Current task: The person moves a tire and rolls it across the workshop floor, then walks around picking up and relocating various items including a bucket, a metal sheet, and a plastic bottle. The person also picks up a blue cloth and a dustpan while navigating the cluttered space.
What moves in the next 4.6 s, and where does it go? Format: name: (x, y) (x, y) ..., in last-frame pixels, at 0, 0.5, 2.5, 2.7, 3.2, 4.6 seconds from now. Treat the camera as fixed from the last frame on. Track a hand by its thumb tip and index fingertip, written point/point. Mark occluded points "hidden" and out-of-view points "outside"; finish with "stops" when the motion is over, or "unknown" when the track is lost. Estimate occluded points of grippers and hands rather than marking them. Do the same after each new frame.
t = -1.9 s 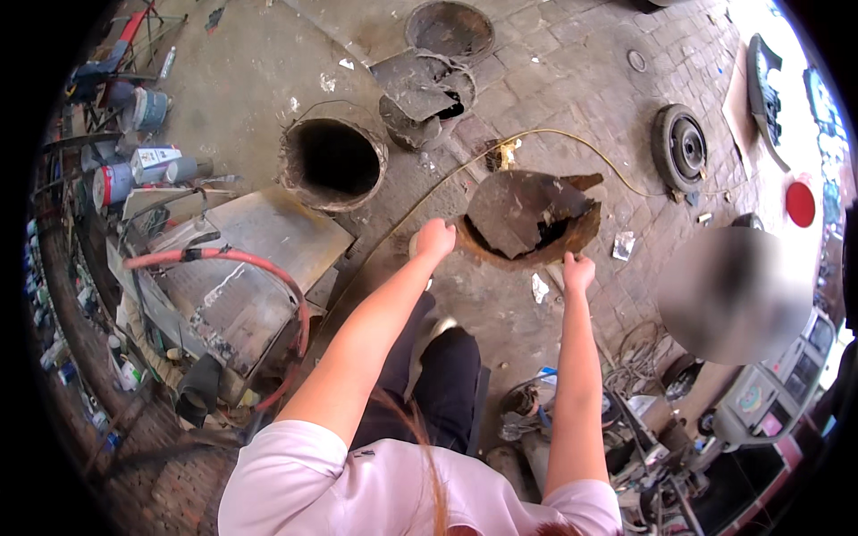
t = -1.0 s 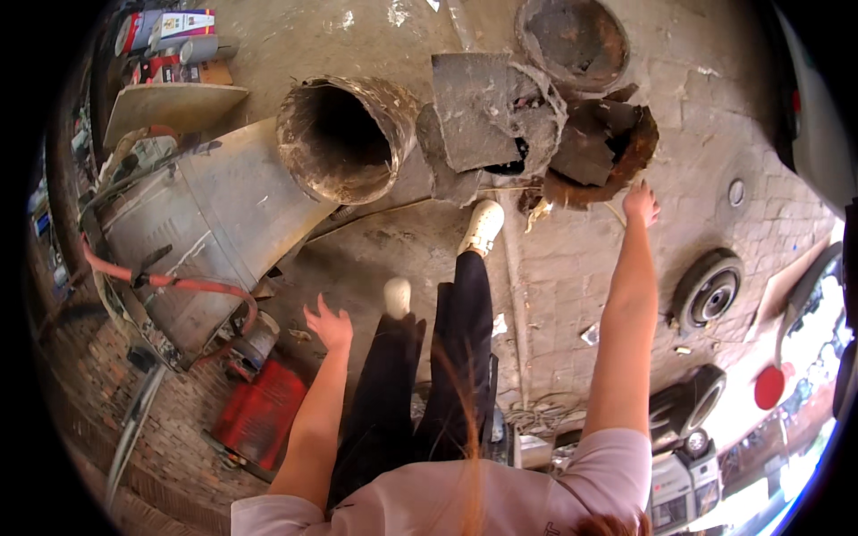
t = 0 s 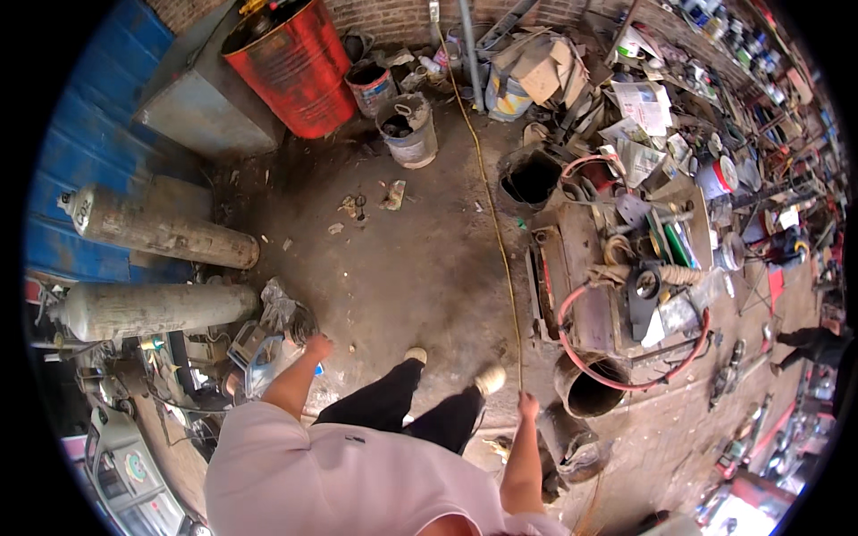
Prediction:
gray bucket with a holed lid: (408, 130) (408, 130) (460, 123) (499, 130) (526, 134) (517, 125)
left hand: (332, 343)/(326, 340) (328, 298)/(329, 299) (343, 238)/(347, 244) (338, 223)/(340, 229) (344, 186)/(343, 192) (364, 96)/(359, 104)
right hand: (520, 389)/(523, 392) (493, 257)/(497, 263) (455, 107)/(468, 116) (487, 120)/(496, 129) (521, 131)/(535, 133) (400, 96)/(404, 104)

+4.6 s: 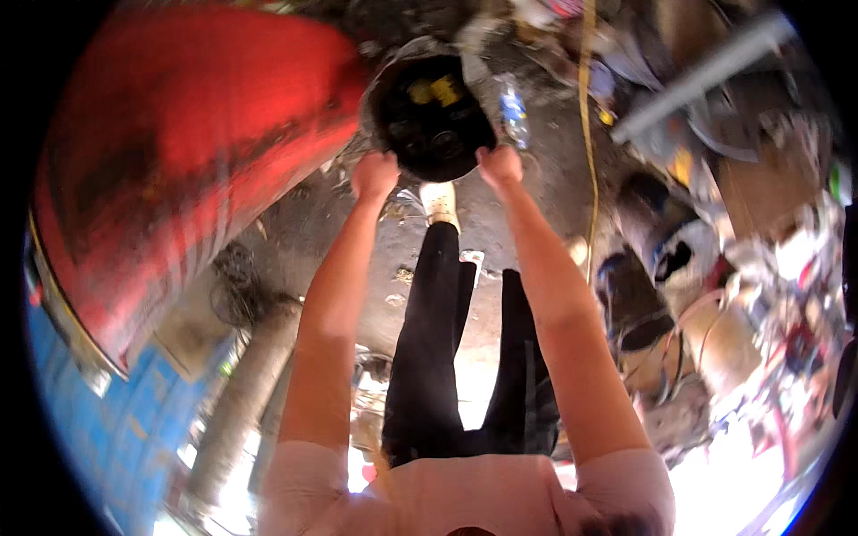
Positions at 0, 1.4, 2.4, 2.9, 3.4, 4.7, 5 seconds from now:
dented bucket of used oil filters: (429, 114) (572, 409) (573, 378) (573, 378) (573, 378) hidden hidden
left hand: (395, 155)/(389, 170) (561, 394)/(554, 389) (535, 347)/(524, 329) (362, 384)/(342, 375) (347, 383)/(332, 375) (480, 102)/(451, 94) (448, 75)/(427, 70)
right hand: (482, 154)/(490, 160) (532, 413)/(524, 414) (540, 391)/(528, 385) (596, 366)/(591, 367) (639, 329)/(641, 319) outside outside

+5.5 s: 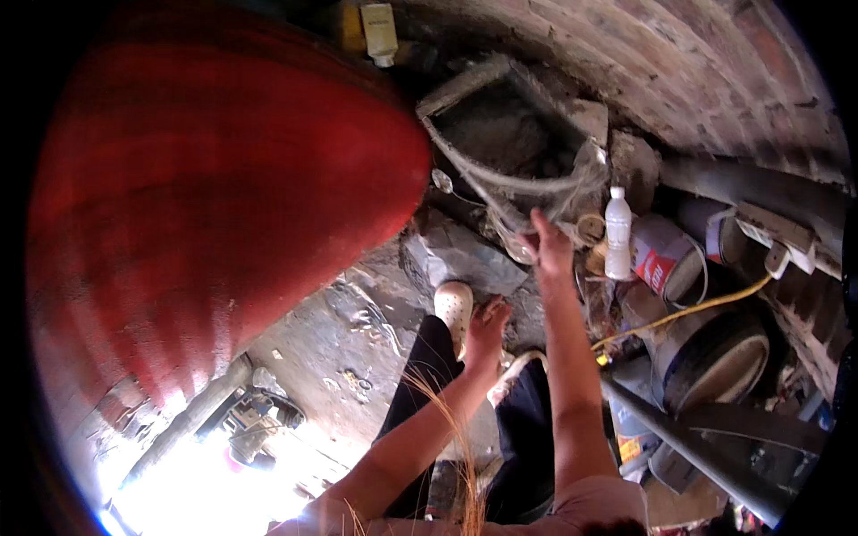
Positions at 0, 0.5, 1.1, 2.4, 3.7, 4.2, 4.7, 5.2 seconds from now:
grimy cut-open gray plastic jug: (509, 141) (498, 255) (474, 243) outside hidden hidden hidden hidden
green plastic oil bottle: (494, 90) (494, 90) (484, 96) outside hidden hidden hidden hidden
left hand: (503, 309)/(501, 298) (481, 301)/(482, 299) (486, 306)/(485, 306) outside/(349, 533) (315, 503)/(322, 496) (316, 527)/(320, 518) outside (360, 530)/(368, 525)
right hand: (538, 212)/(533, 215) (517, 323)/(518, 328) (491, 121)/(526, 107) outside outside outside outside outside

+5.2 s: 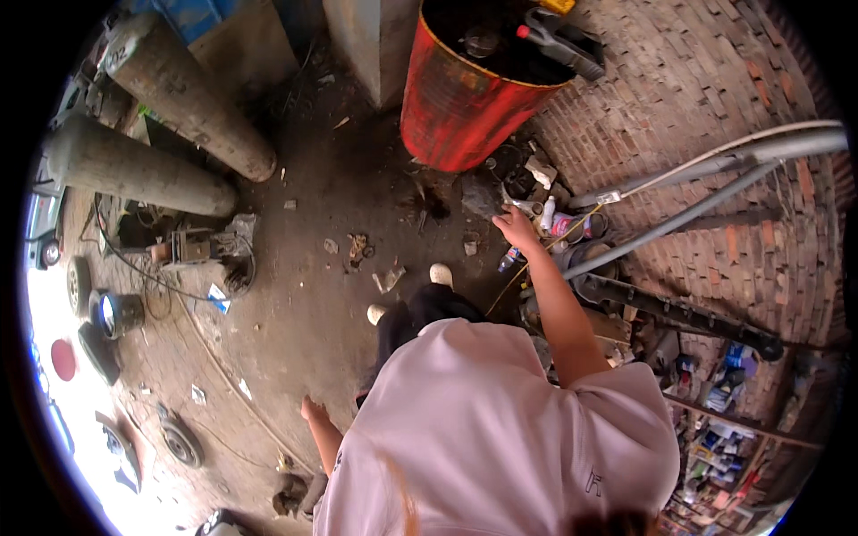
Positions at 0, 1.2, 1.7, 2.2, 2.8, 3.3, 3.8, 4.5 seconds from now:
left hand: (304, 394)/(307, 397) (303, 308)/(298, 310) (317, 291)/(313, 293) (326, 304)/(319, 310) (389, 411)/(394, 414) (345, 429)/(353, 428) (300, 450)/(309, 447) (297, 489)/(301, 483)
right hand: (493, 219)/(504, 208) (525, 257)/(533, 262) (537, 266)/(541, 274) (517, 284)/(518, 289) (497, 214)/(500, 219) (323, 254)/(329, 254) (215, 324)/(220, 321) (170, 415)/(171, 411)

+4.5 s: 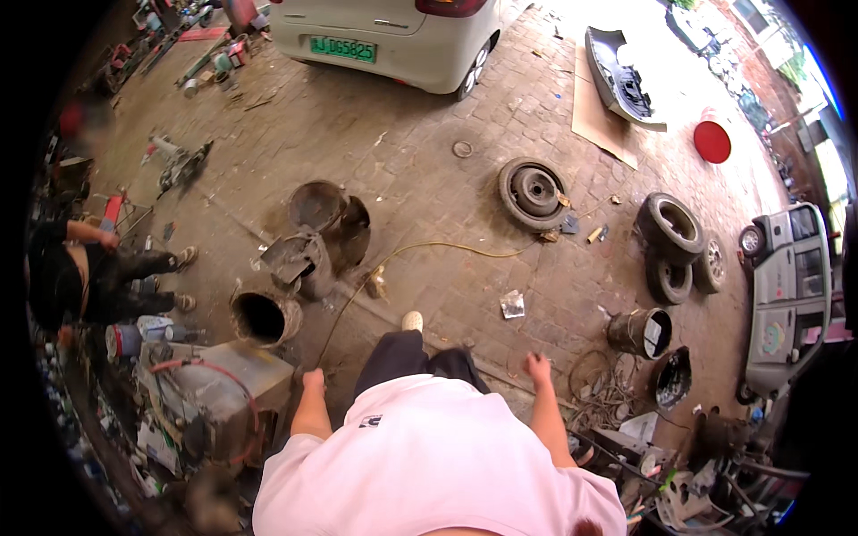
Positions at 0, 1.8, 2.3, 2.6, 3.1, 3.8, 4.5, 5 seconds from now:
left hand: (318, 367)/(319, 371) (505, 67)/(498, 71) (500, 51)/(495, 55) (516, 14)/(513, 16) outside/(555, 1) outside outside outside
right hand: (527, 354)/(526, 355) (615, 115)/(613, 117) (607, 65)/(607, 68) (607, 77)/(607, 77) (603, 44)/(602, 45) (602, 17)/(601, 17) outside outside

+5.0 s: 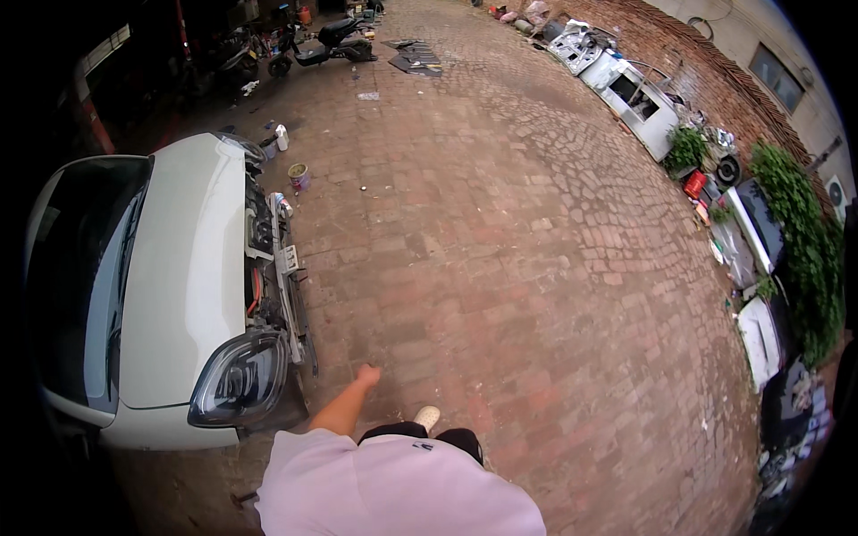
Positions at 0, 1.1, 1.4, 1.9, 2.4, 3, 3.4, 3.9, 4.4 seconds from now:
left hand: (375, 369)/(369, 369) (470, 208)/(464, 213) (498, 144)/(494, 147) (497, 134)/(491, 139) (486, 87)/(484, 90) (475, 69)/(474, 73) (458, 41)/(459, 45) (448, 16)/(453, 19) (430, 17)/(430, 22)
right hand: (508, 482)/(503, 484) (590, 232)/(589, 236) (599, 237)/(597, 239) (562, 91)/(561, 94) (570, 116)/(570, 119) (507, 40)/(507, 42) (511, 54)/(512, 56) (493, 34)/(493, 36) (466, 6)/(460, 8)

